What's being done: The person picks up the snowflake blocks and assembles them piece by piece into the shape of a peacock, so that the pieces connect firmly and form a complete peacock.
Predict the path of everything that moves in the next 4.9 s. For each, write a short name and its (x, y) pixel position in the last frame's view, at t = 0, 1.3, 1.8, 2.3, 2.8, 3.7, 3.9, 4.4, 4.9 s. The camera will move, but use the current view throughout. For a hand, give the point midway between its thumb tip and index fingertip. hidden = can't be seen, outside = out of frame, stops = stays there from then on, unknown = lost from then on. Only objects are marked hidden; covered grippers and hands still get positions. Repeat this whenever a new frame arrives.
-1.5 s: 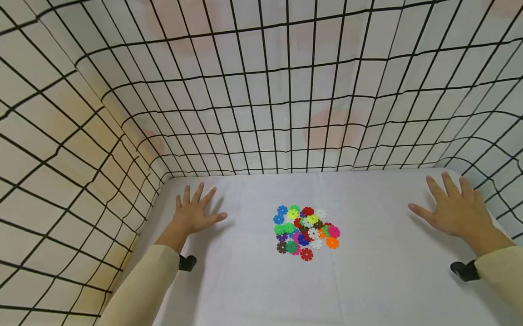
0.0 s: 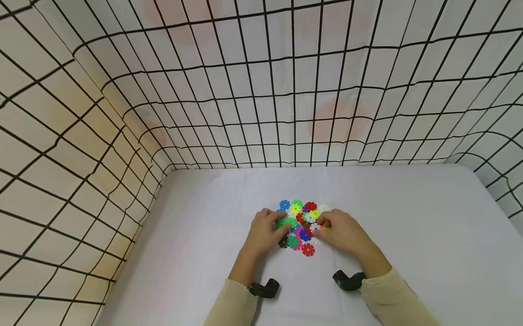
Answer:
white snowflake block: (315, 227) (309, 219) (308, 218) (302, 211) (299, 208) (300, 207) (300, 209) stops
red snowflake block: (309, 231) (309, 231) (309, 231) (308, 228) (312, 219) (309, 214) (310, 214) (311, 214) (308, 217)
right hand: (321, 229) (312, 221) (309, 219) (308, 231) (315, 220) (312, 218) (313, 217) (314, 216) (310, 220)

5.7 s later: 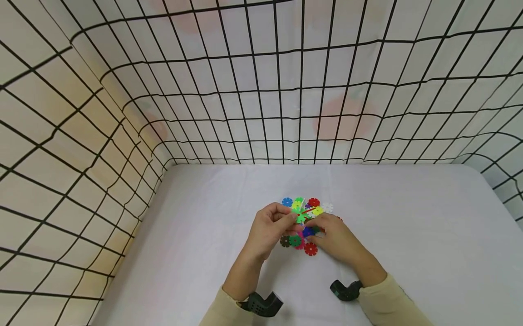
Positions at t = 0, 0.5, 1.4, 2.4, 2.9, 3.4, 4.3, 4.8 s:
light green snowflake block: (300, 216) (301, 214) (302, 214) (301, 217) (301, 215) (298, 211) (305, 218) (310, 219)
red snowflake block: (309, 210) (307, 208) (308, 205) (307, 208) (306, 206) (303, 201) (306, 206) (305, 208)
dark blue snowflake block: (308, 232) (311, 215) (314, 213) (312, 217) (311, 213) (307, 207) (314, 210) (313, 209)
pink snowflake block: hidden hidden (341, 224) (341, 224) (341, 224) (341, 225) (328, 217) (325, 216)
right hand: (310, 232) (318, 219) (320, 217) (318, 222) (324, 215) (340, 225) (334, 216) (332, 216)

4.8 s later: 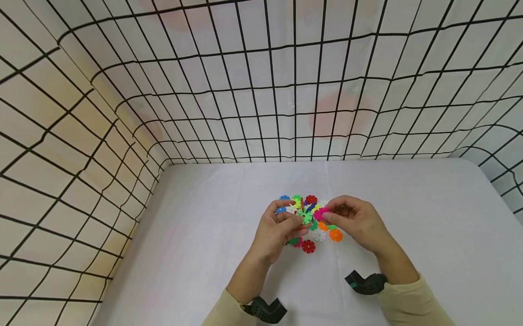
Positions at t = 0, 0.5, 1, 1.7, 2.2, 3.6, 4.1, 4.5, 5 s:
light green snowflake block: (306, 217) (305, 216) (305, 218) (301, 214) (298, 214) (304, 216) (302, 219) (296, 216) (292, 217)
white snowflake block: (293, 210) (292, 211) (292, 212) (288, 209) (285, 209) (291, 218) (289, 222) (284, 218) (281, 215)
red snowflake block: (302, 206) (299, 205) (300, 205) (293, 203) (291, 204) (291, 208) (289, 212) (284, 209) (284, 206)
dark blue snowflake block: (309, 207) (308, 206) (309, 207) (302, 203) (298, 202) (299, 206) (296, 208) (292, 205) (292, 203)
pink snowflake block: (320, 214) (318, 214) (316, 215) (309, 209) (306, 206) (305, 206) (305, 209) (300, 206) (299, 208)
light green snowflake block: (332, 226) (332, 226) (332, 226) (332, 226) (329, 222) (314, 213) (310, 217) (305, 213) (303, 216)
right hand: (328, 214) (324, 218) (321, 218) (329, 211) (331, 223) (320, 216) (317, 220) (325, 214) (327, 225)

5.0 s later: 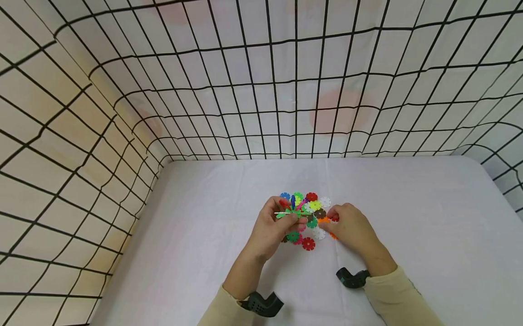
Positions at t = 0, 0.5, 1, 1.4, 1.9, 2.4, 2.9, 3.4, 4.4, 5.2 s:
white snowflake block: (281, 213) (284, 214) (287, 214) (292, 212) stops
red snowflake block: (284, 204) (288, 203) (293, 207) (301, 209) (302, 210) (302, 210) (301, 208) (298, 207) stops
dark blue snowflake block: (293, 201) (297, 202) (301, 207) (309, 212) (311, 214) (310, 214) (310, 212) (305, 207) stops
pink snowflake block: (300, 206) (303, 209) (309, 215) (314, 220) (314, 222) (313, 223) (314, 221) (311, 215) stops
light green snowflake block: (304, 214) (307, 218) (309, 224) (310, 228) (309, 230) (308, 231) (309, 228) (310, 223) stops
orange snowflake block: (324, 221) (326, 218) (332, 200) (327, 204) (321, 207) (320, 208) (317, 206) (313, 200) stops
red snowflake block: (335, 217) (335, 217) (335, 217) (335, 217) (335, 217) (335, 217) (335, 217) (335, 217) (331, 207) (322, 210)
left hand: (298, 211) (300, 207) (305, 210) (308, 212) (310, 214) (310, 215) (309, 211) stops
right hand: (327, 222) (328, 220) (329, 202) (327, 203) (322, 205) (322, 206) (320, 205) (338, 201) (336, 205) (328, 209)

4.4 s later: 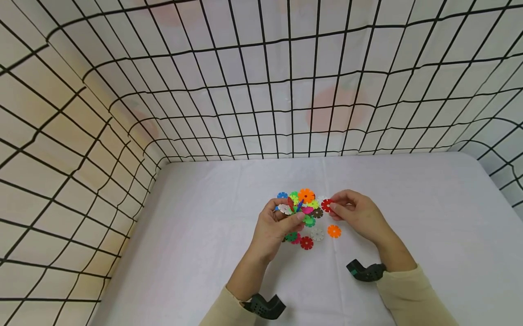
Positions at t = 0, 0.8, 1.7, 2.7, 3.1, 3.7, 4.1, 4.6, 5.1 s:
pink snowflake block: (307, 210) (309, 212) (304, 208) (298, 204) (297, 204) (299, 205) stops
light green snowflake block: (309, 220) (311, 221) (308, 218) (305, 209) (305, 208) (307, 209) stops
orange snowflake block: (306, 196) (309, 198) (300, 193) (290, 191) (287, 190) (290, 193) stops
red snowflake block: (328, 206) (319, 209) (311, 202) (305, 194) (303, 194) (306, 195) (305, 195) (306, 197) (308, 199)
white snowflake block: (318, 233) (318, 233) (318, 233) (317, 215) (319, 206) (317, 206) (317, 208) stops
right hand: (333, 203) (325, 208) (323, 202) (316, 216) (322, 202) (320, 205) (320, 208) stops

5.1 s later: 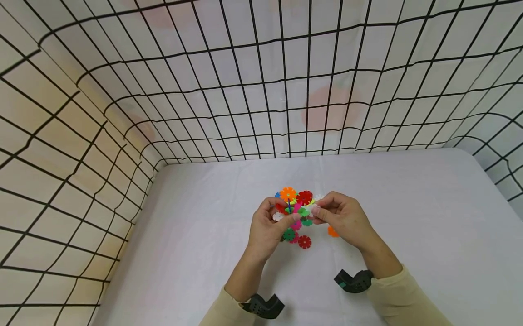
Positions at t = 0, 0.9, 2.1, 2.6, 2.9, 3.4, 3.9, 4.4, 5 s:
white snowflake block: (279, 216) (278, 216) (290, 213) (299, 216) (297, 214) (295, 212) (285, 206) (280, 199) (293, 208)
red snowflake block: (280, 208) (281, 209) (300, 213) (307, 220) (306, 217) (303, 216) (294, 209) (297, 213) (300, 216)
dark blue snowflake block: (289, 206) (289, 207) (306, 218) (313, 229) (311, 225) (309, 225) (298, 218) (289, 215) (297, 226)
orange snowflake block: (288, 195) (288, 195) (316, 214) (320, 226) (319, 224) (317, 223) (306, 218) (300, 215) (306, 230)
red snowflake block: (304, 198) (304, 198) (315, 230) (311, 238) (308, 237) (306, 236) (298, 230) (291, 228) (293, 237)
white snowflake block: (313, 210) (312, 214) (302, 240) hidden hidden hidden (283, 235) (278, 232) (281, 237)
orange snowflake block: (333, 232) (333, 232) (324, 202) (316, 210) (314, 209) (311, 210) (301, 202) (295, 198) (308, 215)
red snowflake block: (304, 242) (304, 242) (304, 242) (304, 242) (304, 242) (304, 242) (304, 242) (303, 241) (313, 208)
left hand: (296, 209) (297, 207) (306, 218) (312, 224) (310, 220) (308, 217) (296, 208) (288, 201) (299, 211)
right hand: (316, 210) (321, 217) (325, 200) (320, 206) (320, 206) (316, 207) (312, 204) (305, 241) (313, 205)

